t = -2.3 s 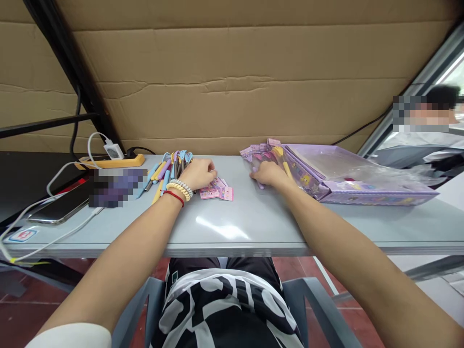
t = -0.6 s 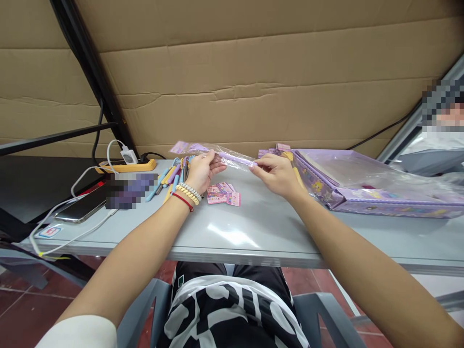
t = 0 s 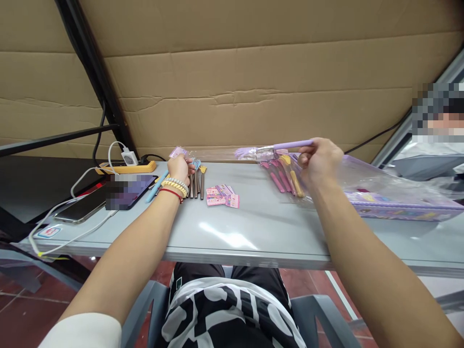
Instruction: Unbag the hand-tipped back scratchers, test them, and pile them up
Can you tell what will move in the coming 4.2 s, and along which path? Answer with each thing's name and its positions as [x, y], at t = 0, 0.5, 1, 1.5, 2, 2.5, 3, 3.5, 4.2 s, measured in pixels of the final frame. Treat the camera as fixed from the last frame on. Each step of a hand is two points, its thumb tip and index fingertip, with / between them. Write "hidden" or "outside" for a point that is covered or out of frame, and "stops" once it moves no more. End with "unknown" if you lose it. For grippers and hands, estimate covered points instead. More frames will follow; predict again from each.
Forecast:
purple telescopic back scratcher: [276, 148] [312, 123] [226, 158] [251, 171] [275, 158] [287, 161] [269, 153] [285, 153] [343, 131]
purple handle grip: [297, 144] [330, 131] [242, 165] hidden hidden hidden hidden [235, 176] hidden
clear plastic sleeve: [221, 154] [255, 189] [273, 214] stops
pink paper label: [178, 153] [218, 158] [251, 178] stops
left hand: [186, 155]/[187, 157] [219, 156]/[217, 162] [231, 153]/[232, 163] [255, 175]/[248, 185] [248, 176]/[240, 184] [229, 176]/[220, 183] [232, 171]/[226, 180] [251, 176]/[239, 186] [255, 176]/[252, 185]
right hand: [312, 137]/[312, 144] [348, 137]/[354, 136] [250, 174]/[259, 170] [250, 168]/[252, 175] [300, 129]/[301, 146] [364, 135]/[368, 148] [299, 132]/[292, 143] [275, 140]/[270, 159] [267, 153]/[274, 173]

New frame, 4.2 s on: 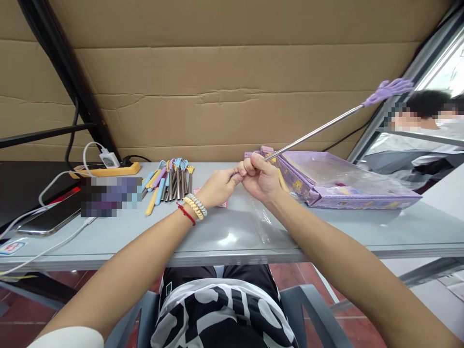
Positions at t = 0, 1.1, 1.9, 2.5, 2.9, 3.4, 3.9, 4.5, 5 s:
purple telescopic back scratcher: [319, 130] [274, 101] [255, 137] [259, 165] [227, 172] [200, 150] [166, 167] hidden hidden
purple handle grip: hidden [166, 156] [153, 178] [153, 178] [153, 178] hidden hidden hidden hidden
left hand: [242, 175]/[239, 184] [173, 156]/[171, 157] [232, 176]/[230, 181] [218, 176]/[214, 185] [213, 174]/[211, 183] [198, 157]/[198, 162] [166, 171]/[159, 172] [215, 182]/[212, 178] [220, 189]/[216, 183]
right hand: [250, 152]/[258, 171] [266, 137]/[260, 154] [234, 170]/[238, 175] [332, 135]/[318, 138] [249, 155]/[245, 155] [242, 163]/[240, 153] [236, 173]/[235, 165] [242, 176]/[242, 178] [239, 187]/[235, 174]

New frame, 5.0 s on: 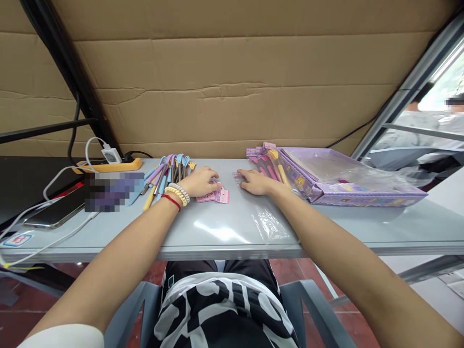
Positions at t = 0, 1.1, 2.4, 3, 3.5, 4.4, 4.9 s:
clear plastic sleeve: [261, 210] [216, 232] [240, 254] [240, 256] [230, 256] [229, 248] [232, 251]
pink paper label: [238, 176] [238, 188] [233, 184] [231, 187] [234, 181] hidden hidden
left hand: [223, 185]/[218, 179] [223, 187]/[220, 182] [228, 185]/[222, 189] [227, 187]/[223, 190] [230, 187]/[217, 193] [224, 177]/[213, 184] [229, 173]/[220, 182]
right hand: [241, 183]/[237, 170] [246, 189]/[235, 181] [244, 175]/[236, 165] [237, 184]/[236, 186] [236, 177]/[239, 180] [240, 153]/[233, 167] [230, 174]/[232, 163]

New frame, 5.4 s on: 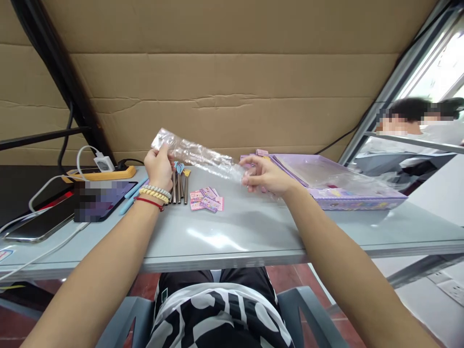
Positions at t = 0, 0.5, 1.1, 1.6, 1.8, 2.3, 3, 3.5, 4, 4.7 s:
clear plastic sleeve: [214, 161] [327, 142] [369, 165] hidden hidden hidden hidden hidden hidden hidden
yellow back scratcher: [270, 174] [270, 174] [270, 174] [270, 174] [270, 174] [270, 170] [232, 151] [199, 164] [199, 162] [205, 162]
clear plastic sleeve: hidden [273, 178] [273, 178] [273, 178] [273, 178] [271, 171] [230, 147] [194, 160] [193, 158] [199, 159]
pink paper label: hidden [261, 153] [261, 153] [261, 153] [261, 153] [261, 153] [208, 125] [154, 150] [147, 144] [156, 145]
left hand: [168, 142]/[168, 151] [204, 161]/[199, 163] [210, 169]/[206, 167] [210, 172]/[207, 169] [210, 175]/[207, 173] [214, 178]/[211, 171] [222, 169]/[219, 176] [206, 156]/[204, 166] [207, 156]/[207, 164] [194, 147]/[196, 157]
right hand: [243, 183]/[239, 166] [347, 152]/[354, 140] [353, 149]/[358, 141] unknown

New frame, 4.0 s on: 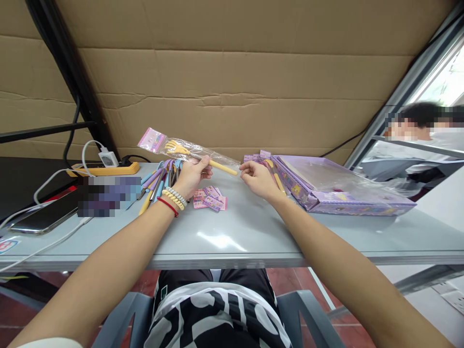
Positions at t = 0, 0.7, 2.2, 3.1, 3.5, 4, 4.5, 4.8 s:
yellow back scratcher: [204, 160] [210, 160] [238, 189] [242, 192] stops
clear plastic sleeve: [197, 156] [203, 157] [216, 218] [208, 248] [199, 255] [194, 252] stops
pink paper label: [152, 140] [161, 141] [208, 156] [227, 181] [226, 184] [230, 184] stops
left hand: [212, 155]/[211, 163] [199, 145]/[200, 156] [215, 173]/[211, 179] [228, 196]/[224, 201] [232, 194]/[227, 201] [233, 195]/[230, 202] [234, 193]/[231, 200] [232, 182]/[227, 199]
right hand: [243, 176]/[238, 172] [240, 173]/[243, 175] [248, 199]/[240, 190] [230, 186]/[227, 182] [231, 188]/[232, 193] [236, 184]/[236, 188] [243, 182]/[236, 170] [233, 181]/[234, 177]

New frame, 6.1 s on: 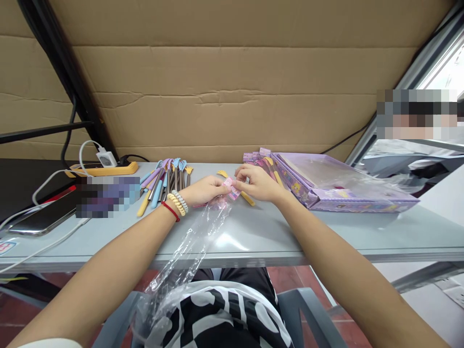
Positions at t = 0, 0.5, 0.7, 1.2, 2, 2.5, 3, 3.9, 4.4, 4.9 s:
clear plastic sleeve: [188, 254] [196, 253] [195, 255] [227, 240] [222, 235] [230, 243] [193, 241] [227, 248] [207, 168] [305, 140]
pink paper label: [231, 189] [234, 181] [240, 173] [228, 186] [223, 174] [209, 192] hidden hidden hidden hidden
left hand: [235, 188]/[225, 202] [236, 186]/[224, 194] [232, 188]/[223, 193] [219, 173]/[213, 164] [220, 177]/[217, 182] [211, 192]/[202, 187] [222, 177]/[222, 177] [226, 174]/[223, 178] [178, 146]/[178, 152] [199, 157]/[187, 149]
right hand: [233, 182]/[241, 188] [236, 173]/[241, 178] [242, 164]/[248, 172] [231, 178]/[235, 184] [236, 166]/[243, 180] [237, 170]/[244, 183] [231, 189]/[227, 187] [229, 179]/[234, 186] [228, 203]/[223, 175] [304, 161]/[302, 153]

